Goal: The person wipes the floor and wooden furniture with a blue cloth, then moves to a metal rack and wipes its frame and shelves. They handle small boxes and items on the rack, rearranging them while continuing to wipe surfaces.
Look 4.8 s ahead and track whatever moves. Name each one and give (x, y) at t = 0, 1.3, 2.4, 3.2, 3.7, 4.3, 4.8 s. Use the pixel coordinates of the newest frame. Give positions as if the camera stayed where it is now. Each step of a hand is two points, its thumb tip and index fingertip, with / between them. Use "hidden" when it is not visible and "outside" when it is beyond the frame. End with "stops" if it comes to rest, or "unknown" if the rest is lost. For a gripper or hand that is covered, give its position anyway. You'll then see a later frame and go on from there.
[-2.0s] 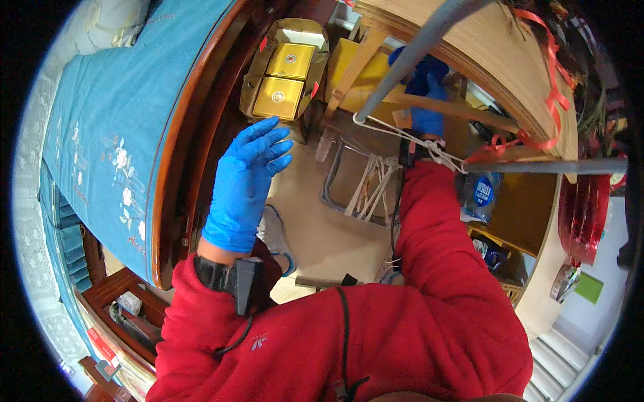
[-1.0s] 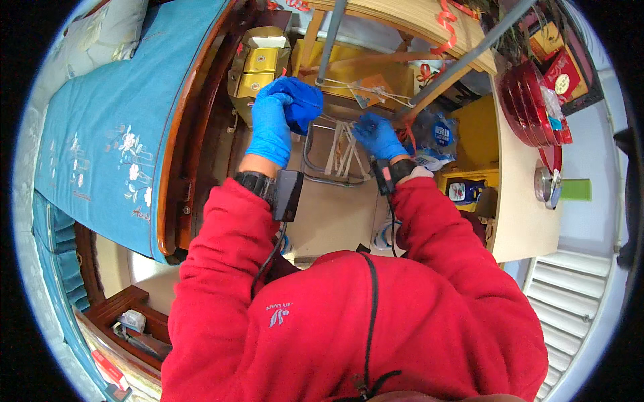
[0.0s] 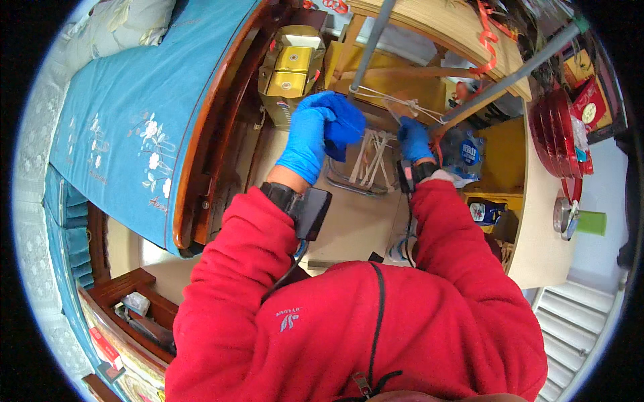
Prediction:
blue cloth: (342, 122) (356, 119) (443, 137) (411, 134) (406, 136) (459, 136) (386, 182)
orange tea packet: (399, 109) (395, 113) (369, 110) (393, 196) (392, 207) (396, 164) (359, 112)
left hand: (329, 116)/(333, 95) (343, 86)/(374, 91) (374, 103)/(379, 98) (406, 138)/(427, 144) (411, 147)/(427, 155) (393, 119)/(410, 114) (331, 62)/(372, 56)
right hand: (399, 132)/(399, 121) (420, 155)/(423, 123) (428, 160)/(440, 134) (395, 160)/(413, 139) (397, 159)/(412, 138) (443, 140)/(451, 129) (381, 183)/(381, 170)

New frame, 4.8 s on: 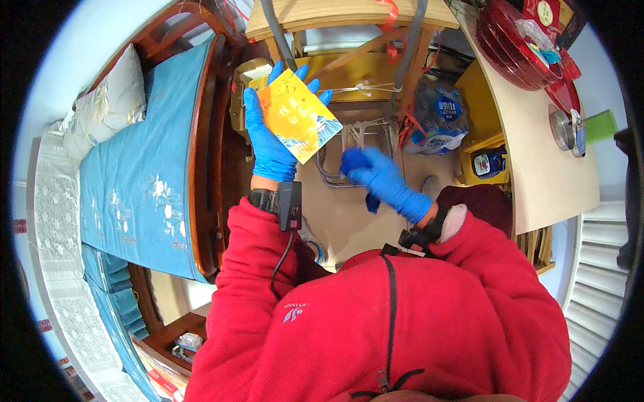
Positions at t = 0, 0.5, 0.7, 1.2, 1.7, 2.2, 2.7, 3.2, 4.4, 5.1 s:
blue cloth: (356, 166) (389, 113) (353, 136) (382, 116) (365, 159) (357, 109) (342, 83) (327, 74) (348, 64) (296, 91)
orange tea packet: (298, 116) (352, 107) (343, 107) (358, 150) (229, 104) (256, 103) stops
left hand: (249, 90)/(288, 66) (313, 95)/(322, 85) (314, 103)/(331, 83) (347, 129)/(363, 126) (234, 106)/(239, 104) (277, 119)/(281, 112) (298, 127)/(295, 117) (321, 106)/(316, 98) stops
right hand: (350, 168)/(349, 157) (367, 132)/(374, 111) (351, 156)/(358, 138) (371, 119)/(380, 109) (361, 152)/(358, 149) (354, 107)/(354, 100) (342, 91)/(344, 73) (322, 82)/(319, 75) (319, 67)/(317, 60) (314, 100)/(309, 100)

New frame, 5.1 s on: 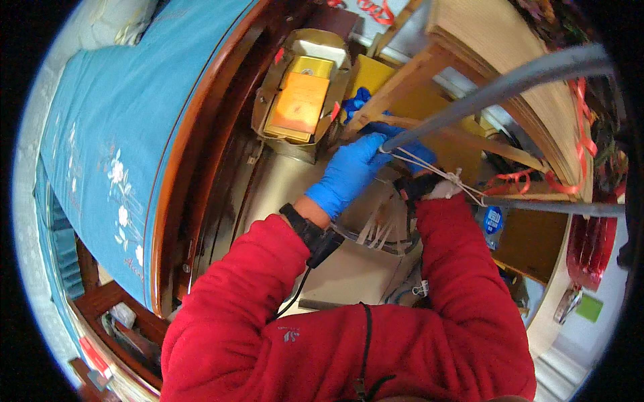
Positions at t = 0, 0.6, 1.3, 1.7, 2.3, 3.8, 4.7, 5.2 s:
blue cloth: (358, 107) (409, 173) (500, 221) (506, 190) (498, 133) (474, 133) (478, 154) (482, 187)
left hand: (385, 156)/(385, 142) (376, 147)/(373, 132) (373, 202)/(374, 177) (372, 221)/(376, 190) (327, 224)/(326, 194) (330, 225)/(325, 200) (338, 237)/(342, 209) (377, 248)/(381, 223)
right hand: (376, 134)/(367, 126) (411, 180)/(404, 166) (501, 212)/(494, 219) (503, 185)/(504, 183) (505, 136)/(501, 133) (478, 130)/(479, 125) (486, 143)/(486, 136) (485, 178)/(486, 171)

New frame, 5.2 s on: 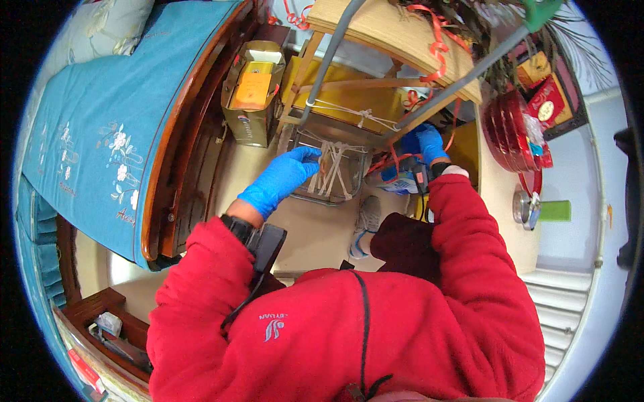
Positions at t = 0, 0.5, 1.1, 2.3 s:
blue cloth: (411, 141) (394, 159) (321, 156) (383, 111)
left hand: (317, 166)/(319, 154) (337, 158)/(338, 140) (317, 153)/(326, 139) (395, 132)/(397, 124)
right hand: (411, 132)/(411, 127) (418, 162)/(417, 142) (411, 144)/(417, 123) (432, 117)/(429, 97)

